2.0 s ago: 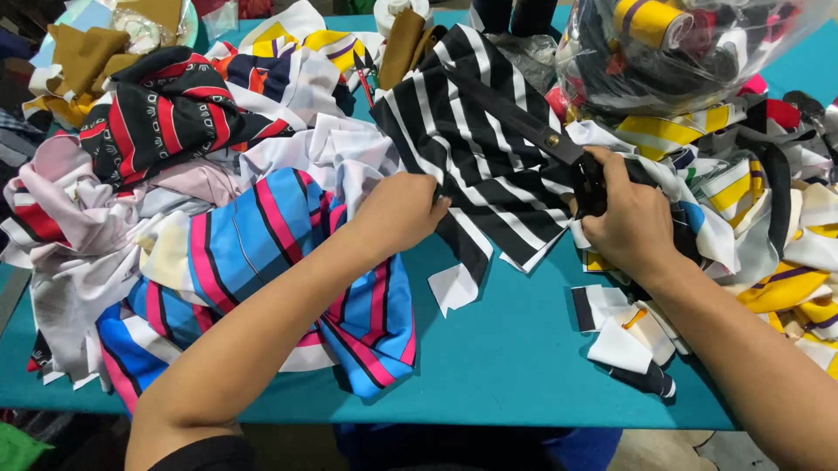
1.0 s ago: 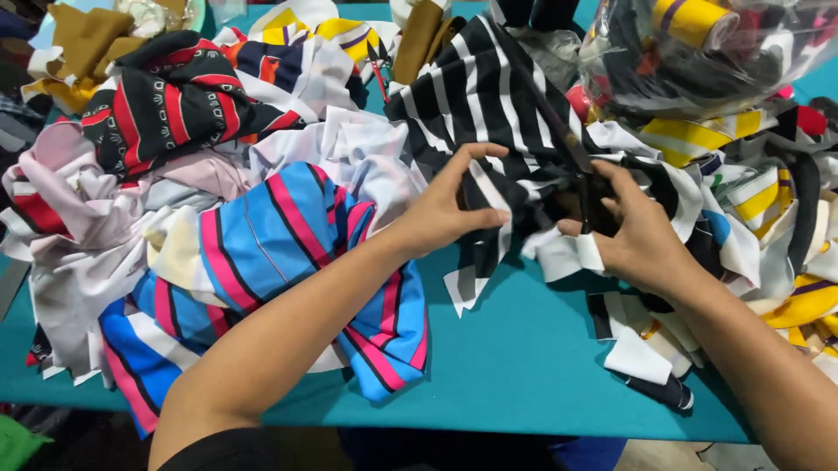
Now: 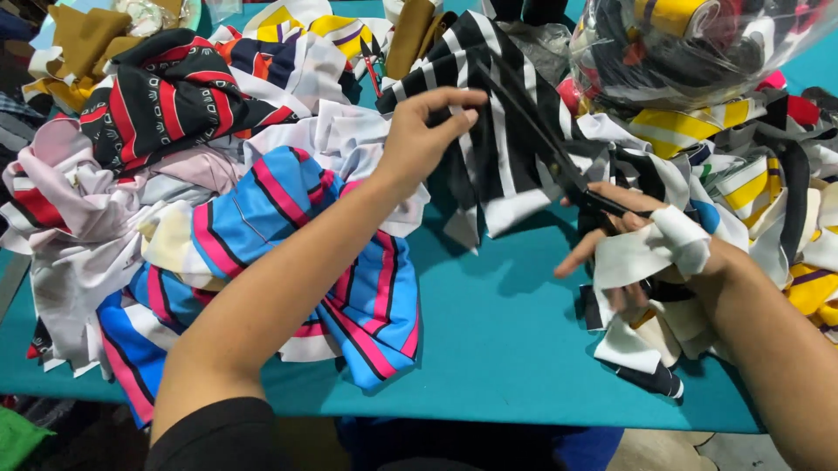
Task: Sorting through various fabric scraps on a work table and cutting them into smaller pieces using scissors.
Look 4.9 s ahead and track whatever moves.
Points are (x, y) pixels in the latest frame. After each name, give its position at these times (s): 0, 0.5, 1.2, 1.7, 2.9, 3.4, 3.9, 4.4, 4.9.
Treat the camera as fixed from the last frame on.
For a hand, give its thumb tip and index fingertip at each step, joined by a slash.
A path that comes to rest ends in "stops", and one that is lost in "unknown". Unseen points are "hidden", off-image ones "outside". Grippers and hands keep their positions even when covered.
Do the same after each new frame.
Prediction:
large black scissors: (557, 170) (555, 195) (538, 203) (523, 216) (517, 205) stops
black and white striped fabric: (491, 124) (493, 118) (493, 113) stops
left hand: (474, 111)/(485, 99) (451, 106)/(455, 78) (460, 127)/(460, 77) (471, 137)/(465, 76) (483, 159)/(457, 71) (464, 119)/(459, 76) (476, 144)/(465, 77) (480, 149)/(466, 78) (455, 112)/(454, 81)
right hand: (635, 220)/(572, 178) (654, 254)/(642, 285) (629, 241)/(626, 320) (590, 271)/(518, 235) (560, 287)/(519, 238) (546, 279)/(511, 237) (558, 280)/(512, 239) (546, 279)/(514, 239) (543, 282)/(513, 238)

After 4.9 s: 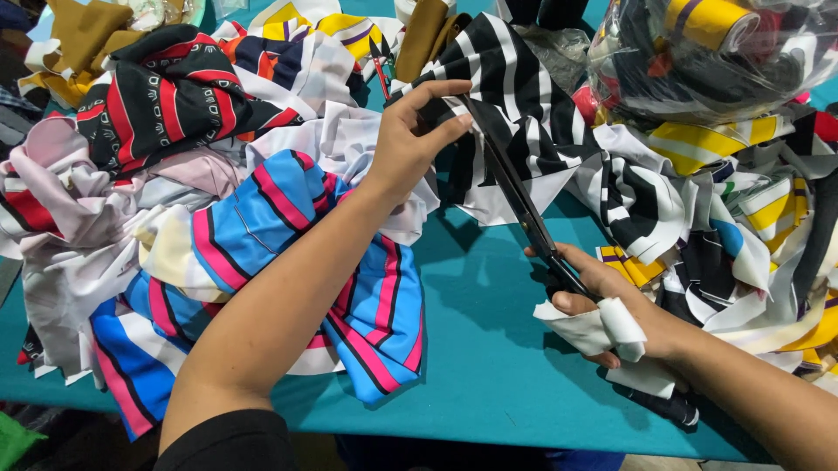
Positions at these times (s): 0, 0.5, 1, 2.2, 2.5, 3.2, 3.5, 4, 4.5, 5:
left hand: (468, 120)/(468, 87) (485, 148)/(474, 79) (491, 157)/(468, 75) (483, 141)/(470, 75) (481, 143)/(476, 80) (492, 158)/(476, 74) (474, 125)/(468, 81) (492, 158)/(468, 68) (490, 159)/(467, 69) (485, 152)/(472, 74)
right hand: (556, 301)/(523, 251) (574, 301)/(527, 253) (573, 301)/(527, 253) (555, 303)/(524, 261) (564, 301)/(528, 256) (560, 302)/(526, 258) (556, 302)/(527, 256) (572, 301)/(533, 258) (559, 304)/(528, 253) (567, 302)/(527, 264)

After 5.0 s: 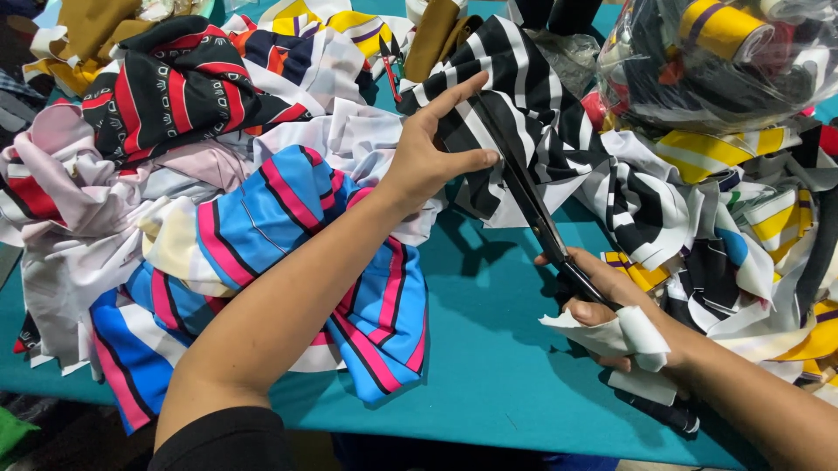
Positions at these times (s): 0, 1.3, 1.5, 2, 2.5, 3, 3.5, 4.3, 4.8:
large black scissors: (541, 225) (539, 227) (541, 228) (540, 228) (540, 228) (541, 226) (542, 228) (533, 218) (669, 208)
left hand: (496, 154)/(485, 77) (495, 157)/(487, 78) (497, 159)/(480, 75) (497, 161)/(479, 73) (502, 166)/(483, 78) (507, 174)/(488, 76) (491, 147)/(483, 67) (481, 137)/(476, 81) (442, 153)/(450, 116)
right hand: (575, 307)/(533, 268) (577, 305)/(532, 263) (574, 307)/(532, 262) (568, 305)/(531, 263) (571, 307)/(534, 260) (572, 305)/(532, 265) (570, 305)/(532, 262) (573, 293)/(527, 255) (643, 303)/(704, 215)

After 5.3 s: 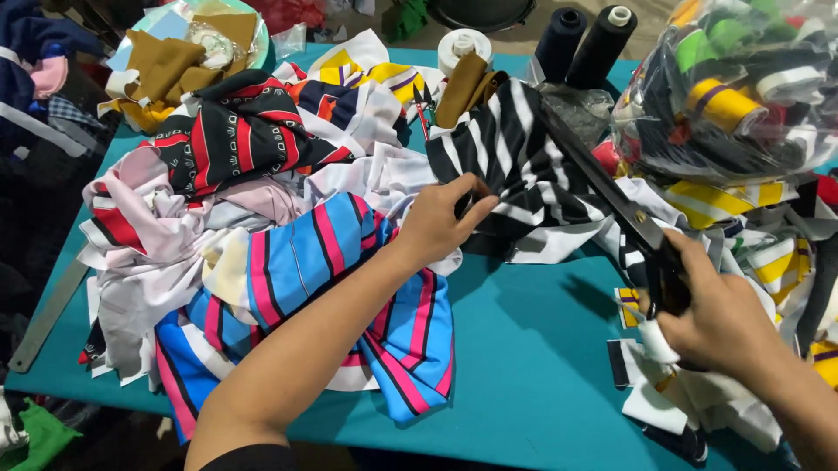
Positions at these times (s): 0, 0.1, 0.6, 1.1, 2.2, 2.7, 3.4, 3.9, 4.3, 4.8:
large black scissors: (636, 220) (621, 206) (575, 159) (575, 162) (596, 161) (624, 162) (571, 172) (572, 166) (600, 154) (604, 162)
black and white striped fabric: (521, 177) (521, 180) (515, 184) (507, 183) (529, 189) (532, 208) (520, 231) (522, 232) (527, 218) (525, 207)
left hand: (494, 202)/(486, 200) (493, 201)/(479, 221) (492, 189)/(483, 171) (479, 214)/(481, 236) (521, 184)/(476, 180) (560, 332)/(556, 302) unknown
right hand: (656, 311)/(669, 231) (612, 288)/(643, 219) (571, 229)/(601, 179) (569, 229)/(600, 178) (582, 234)/(614, 179) (582, 221)/(638, 175) (562, 239)/(593, 186) (561, 235)/(594, 183) (579, 228)/(615, 171) (576, 219)/(627, 172)

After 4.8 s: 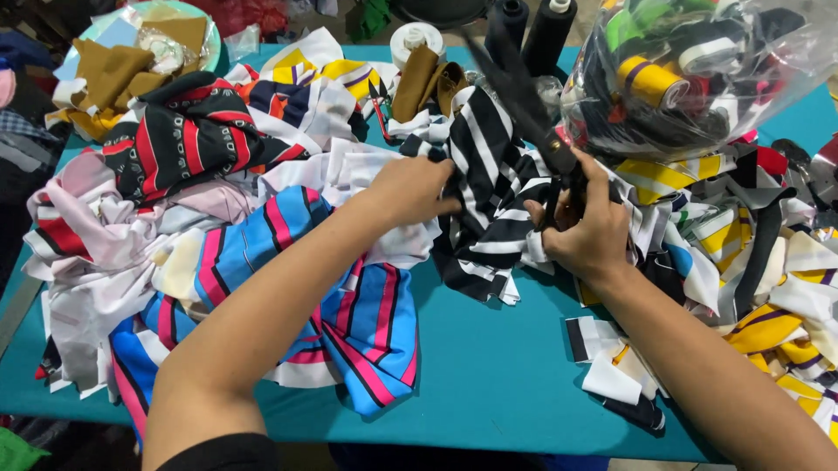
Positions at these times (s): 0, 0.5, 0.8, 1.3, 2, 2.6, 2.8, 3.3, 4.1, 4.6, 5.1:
large black scissors: (551, 147) (551, 139) (555, 138) (566, 136) (545, 163) (561, 145) (601, 143) (590, 138) (547, 155) (571, 136) (616, 155)
black and white striped fabric: (484, 196) (480, 173) (486, 168) (483, 165) (479, 170) (479, 158) (480, 158) (467, 168) (467, 162) stops
left hand: (456, 207)/(444, 178) (483, 206)/(444, 211) (475, 184)/(459, 190) (476, 172)/(443, 139) (461, 160)/(434, 104) (456, 151)/(446, 138) (428, 132)/(430, 136) (492, 363)/(501, 337) (409, 84)/(413, 94) (441, 159)/(411, 178) (417, 207)/(413, 204)
right hand: (530, 204)/(573, 155) (538, 206)/(569, 150) (540, 207)/(572, 151) (543, 188)/(583, 141) (520, 213)/(555, 162) (531, 204)/(568, 154) (561, 189)/(611, 147) (557, 192)/(597, 149) (527, 214)/(556, 156) (547, 194)/(578, 146) (551, 191)/(607, 139)

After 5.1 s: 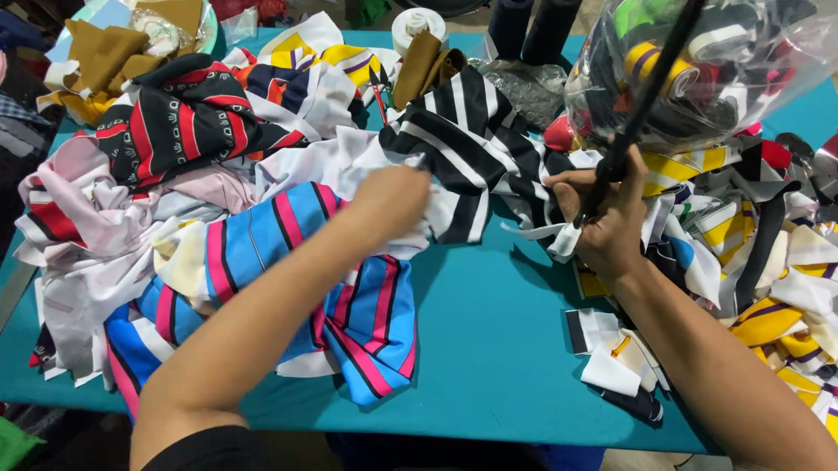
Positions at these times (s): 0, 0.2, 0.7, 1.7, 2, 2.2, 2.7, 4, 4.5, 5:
large black scissors: (622, 147) (583, 135) (560, 132) (542, 147) (531, 146) (535, 146) (550, 140) (554, 168) (589, 197) (539, 200)
left hand: (418, 199)/(414, 196) (384, 189)/(381, 182) (514, 220)/(504, 217) (461, 166)/(451, 184) (487, 197)/(462, 119) (472, 193)/(488, 170) (462, 200)/(482, 164) (466, 194)/(481, 178) (467, 200)/(483, 192) (477, 188)/(490, 170)
right hand: (556, 183)/(613, 130) (540, 189)/(588, 134) (536, 191)/(572, 138) (524, 206)/(556, 148) (521, 207)/(548, 150) (522, 205)/(552, 148) (530, 196)/(567, 146) (533, 237)/(566, 172) (565, 269)/(593, 207) (543, 279)/(542, 232)

